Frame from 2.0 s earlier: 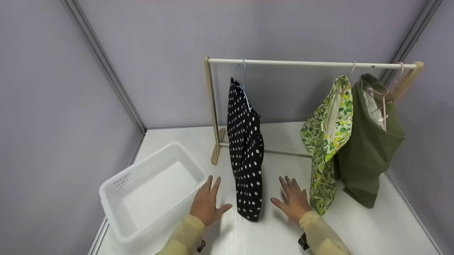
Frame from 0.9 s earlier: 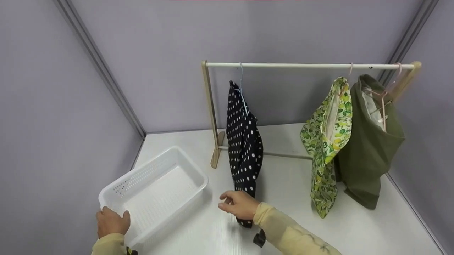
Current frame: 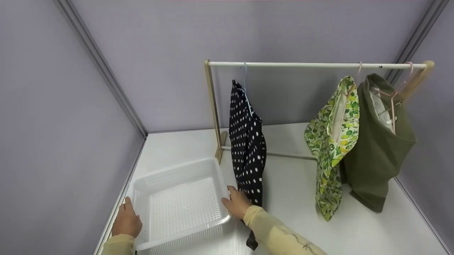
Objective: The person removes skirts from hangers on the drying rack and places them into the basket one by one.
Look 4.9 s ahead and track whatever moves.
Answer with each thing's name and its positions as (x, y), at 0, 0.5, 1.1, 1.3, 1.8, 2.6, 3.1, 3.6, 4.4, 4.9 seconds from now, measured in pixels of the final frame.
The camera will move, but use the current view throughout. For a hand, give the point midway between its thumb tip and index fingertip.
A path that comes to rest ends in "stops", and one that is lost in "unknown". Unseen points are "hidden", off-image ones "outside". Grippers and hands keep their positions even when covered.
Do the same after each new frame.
white plastic basket: (180, 203) (195, 197) (200, 191) (200, 192) (198, 194) (198, 193) (182, 198) stops
left hand: (130, 207) (146, 196) (153, 190) (153, 190) (153, 191) (149, 188) (160, 187) (185, 183) (243, 140) (258, 124)
right hand: (224, 193) (237, 192) (242, 188) (243, 188) (242, 188) (246, 191) (271, 170) (279, 142) (254, 130) (253, 141)

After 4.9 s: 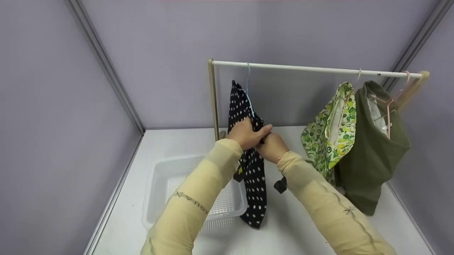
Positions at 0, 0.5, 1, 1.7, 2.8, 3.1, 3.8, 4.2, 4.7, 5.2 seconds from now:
black polka-dot skirt: (252, 156) (249, 158) (250, 156) (246, 156) (237, 144) (230, 140) (226, 154) (228, 156) (229, 157) (231, 168)
blue wire hanger: (249, 98) (250, 100) (243, 84) (235, 83) (252, 75) (243, 75) (222, 91) (228, 92) (225, 89) (218, 106)
left hand: (258, 124) (254, 129) (248, 112) (239, 113) (202, 105) (187, 105) (163, 112) (164, 116) (153, 124) (169, 137)
right hand: (253, 141) (250, 150) (245, 148) (259, 138) (279, 123) (294, 118) (288, 117) (298, 120) (299, 119) (298, 126)

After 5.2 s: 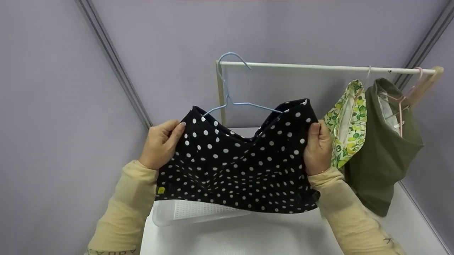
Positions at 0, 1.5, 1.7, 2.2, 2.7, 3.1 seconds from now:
black polka-dot skirt: (240, 169) (222, 161) (214, 168) (227, 157) (235, 172) (228, 160)
blue wire hanger: (229, 105) (205, 55) (209, 49) (257, 39) (282, 79) (322, 85)
left hand: (180, 131) (150, 108) (153, 104) (183, 90) (212, 107) (181, 95)
right hand: (310, 127) (303, 115) (301, 108) (263, 78) (245, 81) (302, 76)

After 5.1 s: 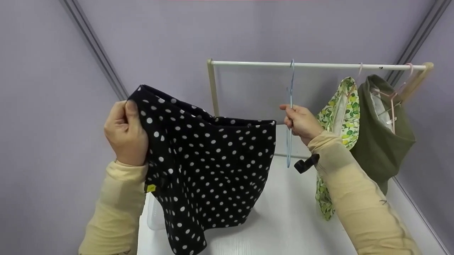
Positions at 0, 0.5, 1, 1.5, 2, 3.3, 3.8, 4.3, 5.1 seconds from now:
black polka-dot skirt: (206, 169) (205, 168) (203, 167) (205, 167) (202, 166) (213, 158) (211, 160) (223, 171) (211, 155)
blue wire hanger: (290, 110) (283, 98) (266, 90) (277, 94) (267, 72) stops
left hand: (134, 107) (133, 106) (134, 104) (135, 105) (134, 103) (123, 96) (158, 95) (225, 120) (190, 106)
right hand: (281, 107) (276, 95) (265, 101) (273, 110) (281, 117) (276, 121) (259, 115) (230, 114) (231, 149)

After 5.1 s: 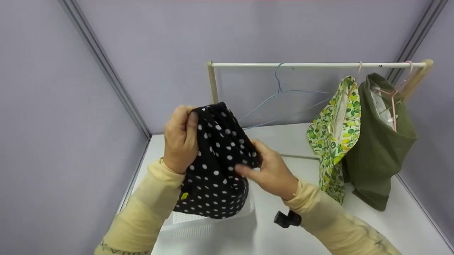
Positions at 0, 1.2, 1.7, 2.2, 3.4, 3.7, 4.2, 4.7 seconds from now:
black polka-dot skirt: (219, 161) (240, 190) (237, 185) (227, 164) (225, 164) (225, 168) (207, 172) (207, 166)
left hand: (196, 115) (212, 133) (197, 133) (162, 123) (199, 110) (213, 140) (183, 122) (151, 139)
right hand: (237, 155) (275, 139) (275, 166) (290, 157) (226, 171) (227, 174) (230, 190) (255, 163)

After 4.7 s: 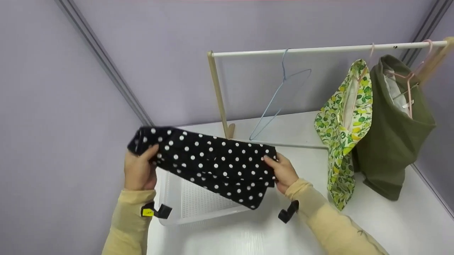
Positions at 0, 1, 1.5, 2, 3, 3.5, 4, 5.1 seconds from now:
black polka-dot skirt: (211, 161) (214, 187) (217, 187) (218, 187) (219, 187) (212, 185) stops
green and yellow lemon-print skirt: (344, 131) (344, 131) (344, 131) (344, 131) (344, 131) (344, 131) (340, 130) (328, 130)
left hand: (153, 137) (174, 184) (175, 186) (179, 185) (179, 187) (209, 198) (238, 202) (326, 133)
right hand: (261, 156) (240, 165) (239, 169) (235, 174) (268, 179) (344, 170) (342, 147) (316, 145)

